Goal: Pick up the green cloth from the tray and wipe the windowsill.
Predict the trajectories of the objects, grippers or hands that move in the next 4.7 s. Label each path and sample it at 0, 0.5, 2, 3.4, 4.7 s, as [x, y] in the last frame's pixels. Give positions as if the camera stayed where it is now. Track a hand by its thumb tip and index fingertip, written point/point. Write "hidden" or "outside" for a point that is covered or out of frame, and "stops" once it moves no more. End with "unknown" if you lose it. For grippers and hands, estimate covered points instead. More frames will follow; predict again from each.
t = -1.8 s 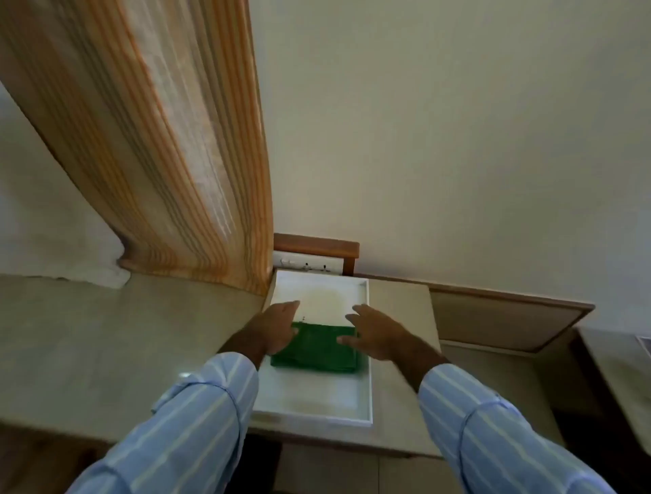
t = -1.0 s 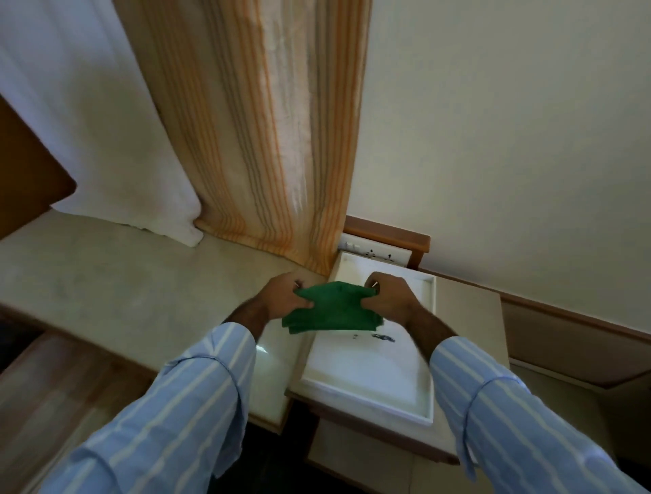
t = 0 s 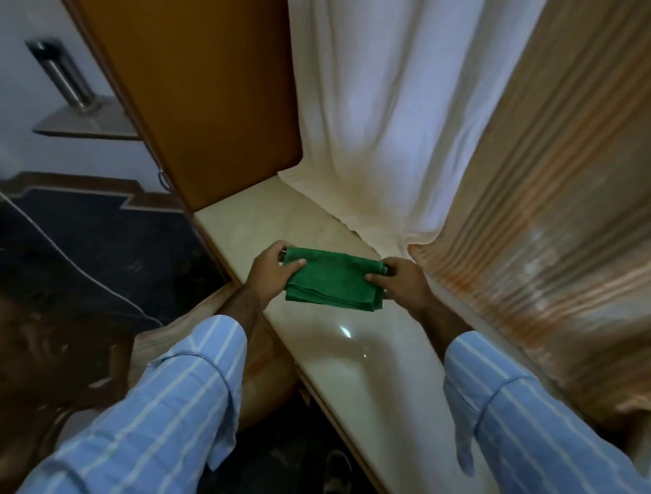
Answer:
folded green cloth: [335, 278] [308, 290] [290, 309] [322, 259] [324, 284]
left hand: [303, 262]/[297, 256] [290, 266]/[283, 259] [302, 319]/[290, 294] [334, 265]/[324, 243] [326, 291]/[331, 272]
right hand: [371, 279]/[374, 275] [329, 308]/[336, 308] [363, 294]/[375, 277] stops

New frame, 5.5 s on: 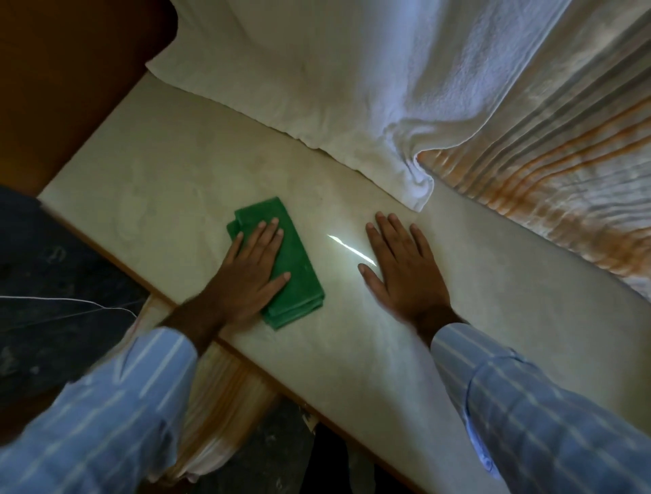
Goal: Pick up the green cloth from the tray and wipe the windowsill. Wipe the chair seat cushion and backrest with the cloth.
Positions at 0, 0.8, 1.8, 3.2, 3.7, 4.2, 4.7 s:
folded green cloth: [277, 263] [277, 272] [276, 201] [144, 426] [158, 392] [131, 360] [136, 352]
left hand: [288, 271]/[277, 229] [281, 278]/[290, 239] [297, 205]/[275, 175] [118, 453]/[112, 448] [126, 416]/[119, 408] [128, 373]/[101, 360] [142, 361]/[133, 344]
right hand: [365, 262]/[375, 223] [365, 261]/[374, 222] [366, 261]/[374, 223] [168, 409]/[162, 398] [186, 374]/[189, 359] [168, 329]/[169, 316] [198, 317]/[190, 297]

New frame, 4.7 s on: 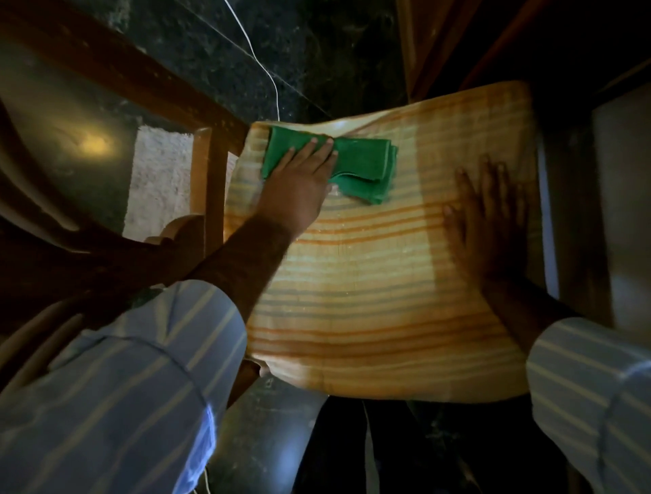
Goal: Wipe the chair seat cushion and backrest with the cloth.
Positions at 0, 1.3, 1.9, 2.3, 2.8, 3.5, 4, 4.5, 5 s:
folded green cloth: [330, 163] [348, 182] [374, 378] [275, 130] [351, 299] [347, 308] [303, 295] hidden hidden
left hand: [327, 183]/[333, 147] [348, 190]/[350, 164] [366, 400]/[384, 375] [253, 174]/[244, 150] [348, 325]/[354, 296] [315, 302]/[303, 293] [243, 300]/[234, 284] unknown
right hand: [451, 205]/[470, 166] [467, 228]/[488, 189] [468, 227]/[491, 188] [468, 228]/[488, 189] [466, 228]/[488, 190] [390, 269]/[397, 271] [337, 264]/[344, 254] outside unknown

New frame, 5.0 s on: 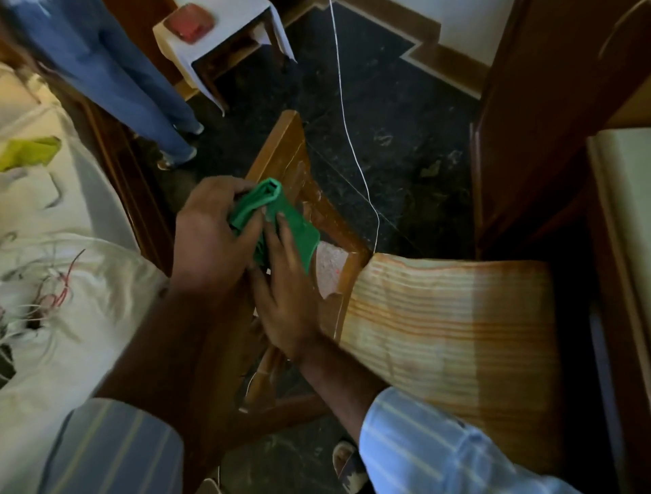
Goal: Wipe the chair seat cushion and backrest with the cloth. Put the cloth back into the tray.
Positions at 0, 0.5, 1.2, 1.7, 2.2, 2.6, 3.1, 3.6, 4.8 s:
folded green cloth: [275, 224] [300, 169] hidden hidden [290, 215] [399, 267] outside hidden hidden
left hand: [259, 209]/[252, 182] [258, 186]/[253, 159] [272, 196]/[255, 158] [286, 204]/[253, 163] [264, 211]/[270, 186] [332, 258]/[340, 244] outside unknown
right hand: [252, 258]/[269, 215] [273, 186]/[307, 155] unknown

